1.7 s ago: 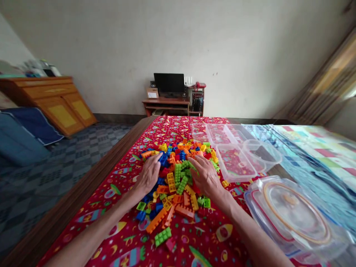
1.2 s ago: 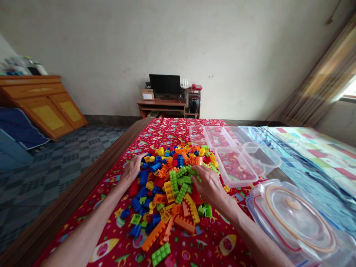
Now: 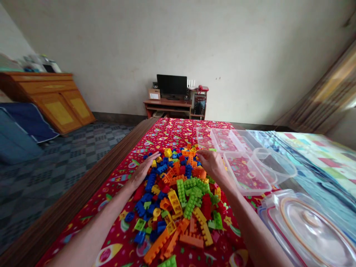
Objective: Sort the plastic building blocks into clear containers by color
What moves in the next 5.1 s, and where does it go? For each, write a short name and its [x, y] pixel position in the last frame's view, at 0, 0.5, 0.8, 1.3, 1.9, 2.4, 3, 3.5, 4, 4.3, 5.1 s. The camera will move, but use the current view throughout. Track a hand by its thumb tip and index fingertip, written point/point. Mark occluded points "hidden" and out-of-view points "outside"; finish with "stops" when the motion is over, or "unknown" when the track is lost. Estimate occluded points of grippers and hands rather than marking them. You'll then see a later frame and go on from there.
handful of small orange blocks: [190, 155] [186, 154] [188, 152] [188, 151] [187, 151] [186, 148] hidden hidden [197, 138] stops
right hand: [201, 156]/[196, 156] [187, 163]/[182, 158] [192, 150]/[189, 146] [193, 150]/[191, 148] [193, 154]/[188, 149] [189, 153]/[186, 146] [193, 148]/[190, 147] [190, 145]/[186, 147] [185, 147]/[183, 147] [188, 157]/[188, 155] [193, 155]/[192, 155]

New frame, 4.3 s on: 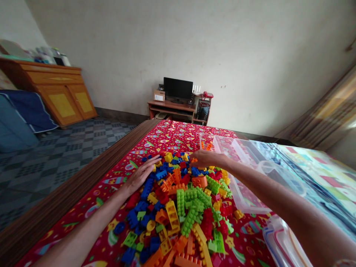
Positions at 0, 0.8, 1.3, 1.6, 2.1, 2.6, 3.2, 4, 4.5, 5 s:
small orange block: hidden [192, 158] [205, 138] [211, 146] [211, 146] [211, 146] hidden hidden hidden hidden
small orange block: hidden hidden hidden hidden [202, 157] [202, 156] [197, 155] [204, 136] [207, 147] hidden
right hand: [191, 164]/[190, 162] [195, 163]/[194, 162] [209, 138]/[207, 142] [212, 135]/[211, 136] [202, 163]/[205, 162] [201, 158]/[205, 161] [202, 155]/[200, 152] [201, 138]/[205, 137] [210, 141]/[211, 147] [179, 170]/[173, 164]

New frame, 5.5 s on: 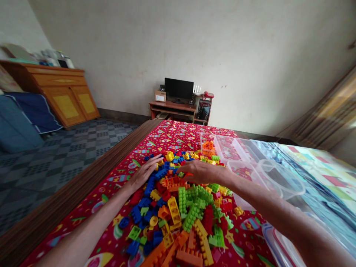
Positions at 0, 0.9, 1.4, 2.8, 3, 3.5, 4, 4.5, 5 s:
bunch of long orange blocks: [174, 182] [165, 184] [166, 182] [211, 147] stops
handful of yellow blocks: hidden hidden hidden [172, 157] [172, 157] [176, 159] [173, 157] [158, 147] [156, 156]
left hand: [158, 165]/[163, 159] [158, 165]/[164, 160] [158, 165]/[164, 159] [187, 176]/[195, 171] [195, 176]/[201, 171] [176, 162]/[179, 160] [171, 160]/[174, 161] [160, 150]/[162, 151] [158, 159]/[159, 155]
right hand: [185, 179]/[177, 175] [167, 193]/[160, 182] [165, 192]/[162, 185] [211, 158]/[205, 157] [205, 164]/[199, 162] stops

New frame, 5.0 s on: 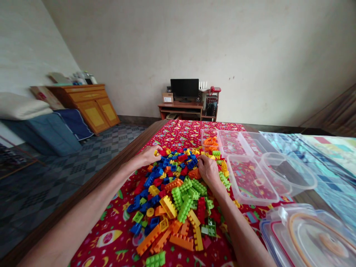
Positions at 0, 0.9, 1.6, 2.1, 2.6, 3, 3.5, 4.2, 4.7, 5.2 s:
handful of yellow blocks: [156, 153] [157, 159] [177, 162] [168, 151] [175, 148] [224, 140] [231, 144] stops
left hand: [159, 156]/[161, 152] [161, 159]/[164, 149] [180, 165]/[186, 148] [170, 154]/[170, 154] [182, 144]/[182, 146] [234, 136]/[230, 138] unknown
right hand: [201, 161]/[196, 160] [201, 160]/[196, 161] [185, 164]/[182, 160] [196, 157]/[192, 158] [196, 160]/[192, 161] [196, 160]/[193, 161] [195, 161]/[194, 163] [196, 160]/[192, 161] [196, 161]/[191, 161] [189, 167]/[189, 162]

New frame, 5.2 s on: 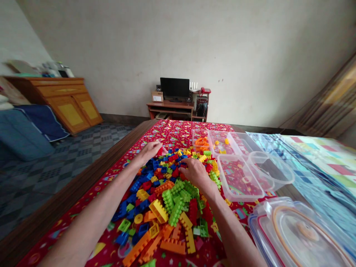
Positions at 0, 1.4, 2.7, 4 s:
red block: [183, 166] [176, 162] [173, 173] [173, 173]
wide orange block: [186, 176] [186, 176] [186, 176] [179, 164]
left hand: [166, 146]/[164, 152] [180, 150]/[187, 156] [175, 162]/[180, 160] [181, 170]/[181, 165]
right hand: [181, 169]/[180, 163] [174, 166]/[173, 161] [195, 158]/[189, 153] [184, 163]/[182, 168]

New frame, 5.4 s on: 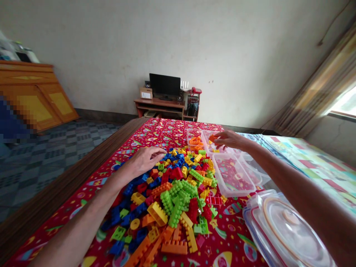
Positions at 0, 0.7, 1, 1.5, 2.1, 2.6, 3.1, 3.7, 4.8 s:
wide orange block: [212, 138] [192, 138] stops
small yellow block: hidden hidden hidden [189, 169] [196, 153] [196, 160] [184, 163] [205, 140] [213, 148]
left hand: [165, 156]/[166, 155] [159, 152]/[162, 152] [161, 154]/[163, 154] [162, 155]/[164, 155] [163, 159]/[167, 158] [164, 161]/[167, 163] [164, 159]/[167, 159] [164, 160]/[167, 162] [165, 161]/[168, 162]
right hand: [212, 143]/[211, 144] [196, 135]/[198, 140] [196, 155]/[195, 159] [186, 174]/[185, 169] [194, 160]/[191, 154] [201, 160]/[197, 160] [188, 164]/[183, 162] [206, 144]/[202, 142] [190, 164]/[185, 163]

